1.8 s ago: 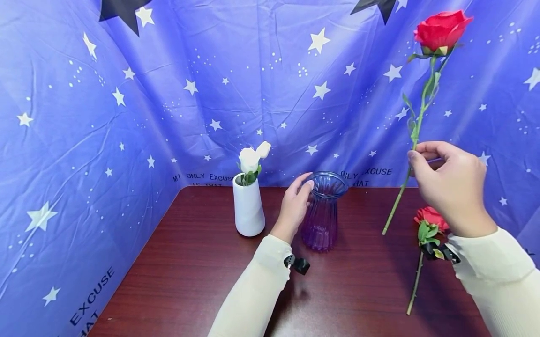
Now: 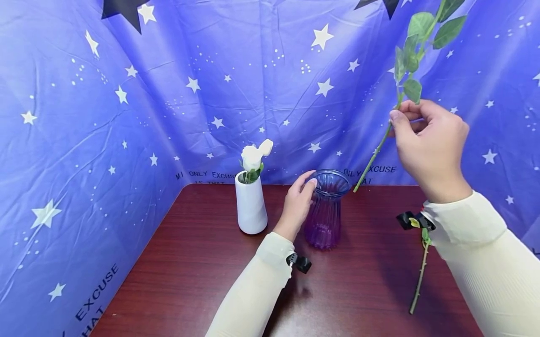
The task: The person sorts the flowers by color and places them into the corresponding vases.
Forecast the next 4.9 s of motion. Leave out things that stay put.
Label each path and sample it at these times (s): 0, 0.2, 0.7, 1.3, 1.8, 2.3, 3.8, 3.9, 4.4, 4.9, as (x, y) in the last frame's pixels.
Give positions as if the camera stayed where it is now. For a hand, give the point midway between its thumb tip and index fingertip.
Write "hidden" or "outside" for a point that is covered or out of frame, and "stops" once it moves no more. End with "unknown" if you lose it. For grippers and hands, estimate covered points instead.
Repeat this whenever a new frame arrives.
long-stemmed red rose: (411, 71) (411, 68) (402, 70) (383, 89) (368, 106) (356, 123) (340, 152) (340, 153) (335, 159) (335, 163)
right hand: (405, 110) (404, 107) (393, 107) (377, 124) (366, 137) (358, 150) (347, 175) (348, 177) (345, 179) (345, 182)

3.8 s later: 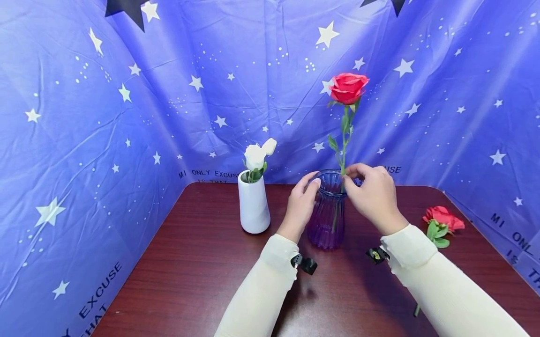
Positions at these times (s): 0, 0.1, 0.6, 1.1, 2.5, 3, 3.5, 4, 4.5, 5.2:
long-stemmed red rose: (344, 152) (344, 153) (339, 159) (339, 163) (326, 165) stops
right hand: (352, 176) (352, 177) (350, 179) (349, 182) (361, 169) (368, 179) (370, 191) (379, 202) (389, 211) (404, 214)

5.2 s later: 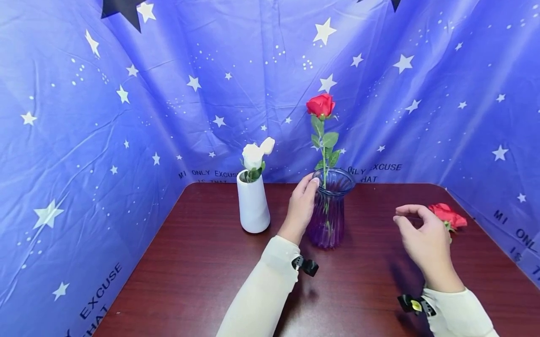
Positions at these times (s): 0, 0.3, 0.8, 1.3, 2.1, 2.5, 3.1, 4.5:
shorter red rose: (447, 227) (447, 227) (447, 227) (447, 227) (438, 256) (435, 255) (433, 254) (428, 251)
right hand: (404, 213) (414, 218) (430, 228) (436, 235) (437, 250) (438, 253) (438, 254) (437, 250)

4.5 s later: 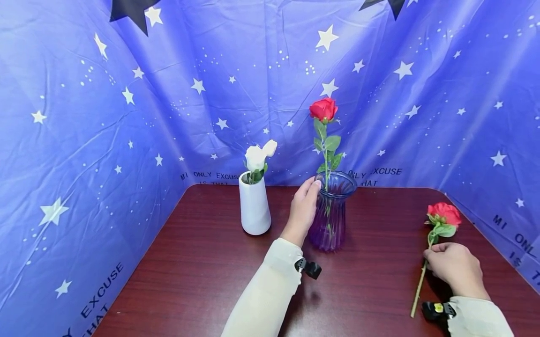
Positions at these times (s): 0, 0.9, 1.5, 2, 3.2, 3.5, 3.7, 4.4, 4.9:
shorter red rose: (429, 248) (428, 237) (434, 231) (434, 222) (439, 199) (441, 194) (440, 190) (437, 179) (435, 170)
right hand: (437, 253) (436, 241) (440, 235) (439, 226) (443, 206) (443, 203) (444, 201) (438, 192) (436, 183)

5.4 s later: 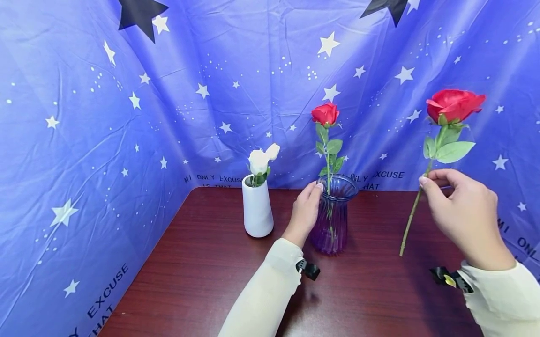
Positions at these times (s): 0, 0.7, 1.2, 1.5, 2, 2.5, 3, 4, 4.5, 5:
shorter red rose: (429, 165) (421, 152) (419, 145) (418, 141) (413, 133) (403, 128) (395, 120) (392, 104) (382, 115) (371, 132)
right hand: (432, 179) (424, 168) (419, 162) (417, 158) (413, 151) (402, 144) (394, 137) (390, 124) (381, 132) (369, 147)

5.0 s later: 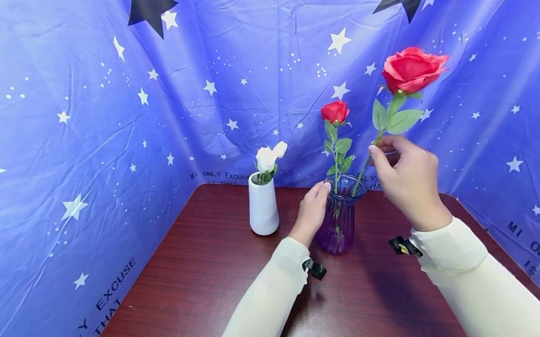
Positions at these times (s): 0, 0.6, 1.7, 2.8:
shorter red rose: (382, 131) (372, 148) (360, 173) (352, 183)
right hand: (380, 146) (374, 160) (363, 183) (364, 185)

